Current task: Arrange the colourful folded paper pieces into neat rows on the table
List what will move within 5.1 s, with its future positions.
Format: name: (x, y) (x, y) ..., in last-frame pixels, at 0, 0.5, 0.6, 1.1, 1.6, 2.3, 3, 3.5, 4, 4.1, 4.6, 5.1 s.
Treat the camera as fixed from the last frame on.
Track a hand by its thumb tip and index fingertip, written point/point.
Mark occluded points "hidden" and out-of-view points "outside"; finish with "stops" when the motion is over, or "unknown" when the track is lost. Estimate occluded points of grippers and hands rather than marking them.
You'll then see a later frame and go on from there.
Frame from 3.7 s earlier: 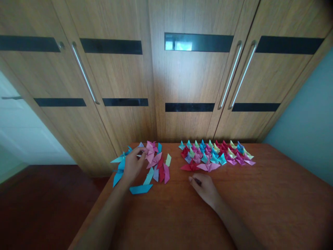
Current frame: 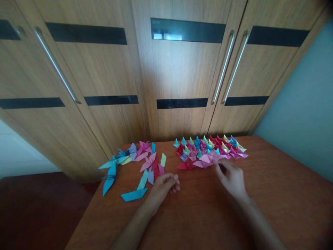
light pink paper crane: (212, 159) (223, 162) (223, 162) (221, 162) stops
light pink paper crane: (149, 162) (149, 162) (149, 162) (149, 162) (149, 162) (149, 162) (149, 162) (149, 162) (149, 162) (149, 162) (147, 158) (180, 182)
left hand: (177, 175)/(179, 184) (177, 175)/(180, 185) (177, 175)/(180, 186) (177, 176)/(181, 186) (178, 176)/(180, 186) (178, 176)/(181, 186) (178, 176)/(181, 186) (176, 174)/(178, 182) (139, 164)/(138, 165) (141, 165)/(140, 167) (143, 161)/(144, 157) (172, 181)/(177, 179)
right hand: (216, 165)/(216, 167) (225, 167)/(224, 166) (224, 167)/(223, 167) (222, 167)/(222, 167) (226, 167)/(226, 165) (224, 167)/(224, 168) (222, 166)/(222, 165) (218, 169)/(217, 171) (186, 181)/(190, 188) (187, 181)/(189, 188) (186, 182)/(188, 188) (185, 181)/(183, 182)

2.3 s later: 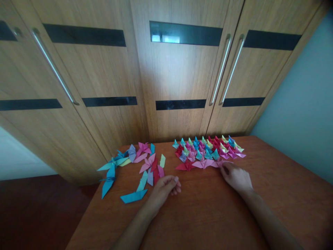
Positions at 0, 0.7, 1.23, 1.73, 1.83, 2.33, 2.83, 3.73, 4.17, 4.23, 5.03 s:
light pink paper crane: (148, 163) (148, 163) (148, 163) (148, 163) (148, 163) (147, 159) (180, 183) (183, 188) (181, 184) (181, 183) (188, 175)
left hand: (178, 177)/(181, 187) (178, 177)/(181, 187) (176, 175)/(178, 182) (139, 166)/(138, 166) (141, 166)/(139, 168) (143, 162)/(144, 158) (172, 182)/(177, 180) (178, 188)/(179, 196) (173, 183)/(173, 190) (173, 182)/(172, 190) (178, 183)/(179, 193)
right hand: (223, 168)/(223, 169) (221, 166)/(221, 165) (217, 169)/(216, 171) (186, 181)/(189, 188) (186, 182)/(189, 189) (186, 183)/(188, 189) (185, 181)/(183, 183) (189, 185)/(188, 192) (194, 178)/(199, 188) (195, 176)/(199, 186) (195, 180)/(196, 184)

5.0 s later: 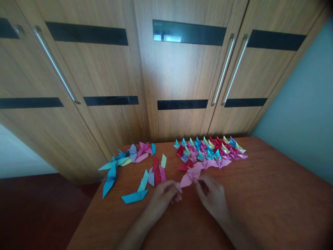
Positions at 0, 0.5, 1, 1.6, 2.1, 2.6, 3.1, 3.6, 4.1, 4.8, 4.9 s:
light pink paper crane: (190, 176) (238, 159) (235, 162) stops
magenta paper crane: (145, 148) (145, 148) (145, 148) (145, 148) (145, 148) (145, 148) (145, 148) (145, 148) (146, 148) (171, 162) (180, 173)
left hand: (180, 183)/(181, 194) (181, 186)/(184, 197) (182, 187)/(184, 197) (182, 187)/(184, 197) (182, 187)/(184, 197) (183, 188)/(185, 197) (183, 187)/(185, 197) (162, 172)/(164, 176) (144, 147)/(143, 145) (168, 162)/(171, 161) (176, 173)/(180, 172)
right hand: (197, 181)/(198, 185) (242, 166)/(244, 166) (238, 166)/(240, 167) (236, 167)/(238, 168) (237, 167)/(239, 168) (236, 166)/(238, 167) (239, 165)/(240, 166) (191, 176)/(192, 181) (187, 182)/(187, 186) (188, 181)/(183, 181) (186, 181)/(181, 179)

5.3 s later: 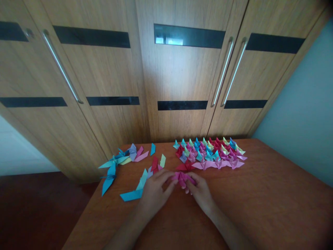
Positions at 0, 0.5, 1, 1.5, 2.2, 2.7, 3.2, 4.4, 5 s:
magenta paper crane: (182, 178) (177, 186) (181, 183) (181, 178) (182, 176) (204, 169) (255, 167) (248, 162) (250, 164)
left hand: (176, 182)/(178, 177) (172, 189)/(176, 192) (176, 183)/(177, 188) (171, 178)/(171, 184) (175, 178)/(176, 186) (183, 189)/(182, 194) (185, 196)/(185, 200) stops
right hand: (185, 180)/(182, 182) (180, 187)/(178, 191) (188, 181)/(188, 187) (195, 174)/(196, 182) (187, 185)/(188, 186) (209, 177)/(209, 179) (258, 173)/(260, 174) (250, 167)/(253, 167) (254, 168)/(255, 169)

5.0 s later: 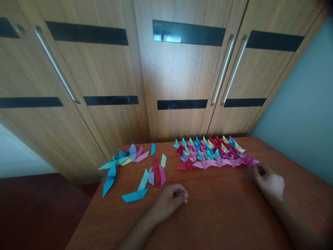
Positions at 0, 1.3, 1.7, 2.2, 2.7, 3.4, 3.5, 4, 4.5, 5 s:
blue paper crane: (110, 178) (118, 171) (131, 174) (126, 180) (127, 178) (182, 183) (183, 186) (184, 190) (185, 184) (185, 185)
pale turquoise paper crane: (112, 164) (120, 163) (139, 168) stops
blue paper crane: (122, 153) (122, 153) (133, 156) stops
flat yellow folded paper: (126, 162) (126, 162) (143, 161) stops
left hand: (187, 196)/(188, 200) (124, 164)/(121, 160) (132, 166)/(132, 160) (122, 183)/(122, 183) (125, 179)/(122, 182) (176, 178)/(175, 178) (177, 180)/(176, 180) (183, 192)/(183, 197) (175, 185)/(175, 189) (175, 181)/(173, 190)
right hand: (253, 166)/(255, 167) (182, 184)/(182, 189) (182, 184)/(182, 189) (182, 185)/(182, 189) (183, 185)/(182, 189) (190, 178)/(186, 184) (186, 183)/(185, 188) (188, 189)/(187, 194) (198, 180)/(199, 189) (195, 175)/(189, 178)

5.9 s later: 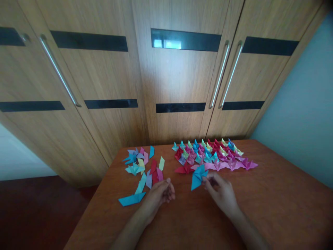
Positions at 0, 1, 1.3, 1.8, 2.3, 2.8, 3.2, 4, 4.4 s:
blue paper crane: (199, 176) (246, 170) (246, 170) (247, 172) stops
pale turquoise paper crane: (135, 169) (135, 169) (135, 169) (135, 169) (135, 169) (137, 169) (143, 169) (178, 181) (175, 186)
left hand: (169, 178)/(174, 192) (175, 183)/(178, 195) (175, 183)/(178, 195) (175, 183)/(178, 195) (144, 165)/(144, 158) (133, 169)/(131, 173) (140, 167)/(140, 170) (173, 188)/(175, 180) (170, 186)/(172, 187)
right hand: (205, 180)/(206, 183) (249, 175)/(252, 179) (248, 175)/(251, 177) (235, 176)/(233, 176) (179, 185)/(180, 191) (180, 187)/(180, 193) (179, 186)/(180, 192) (182, 180)/(181, 183) (179, 185)/(179, 189)

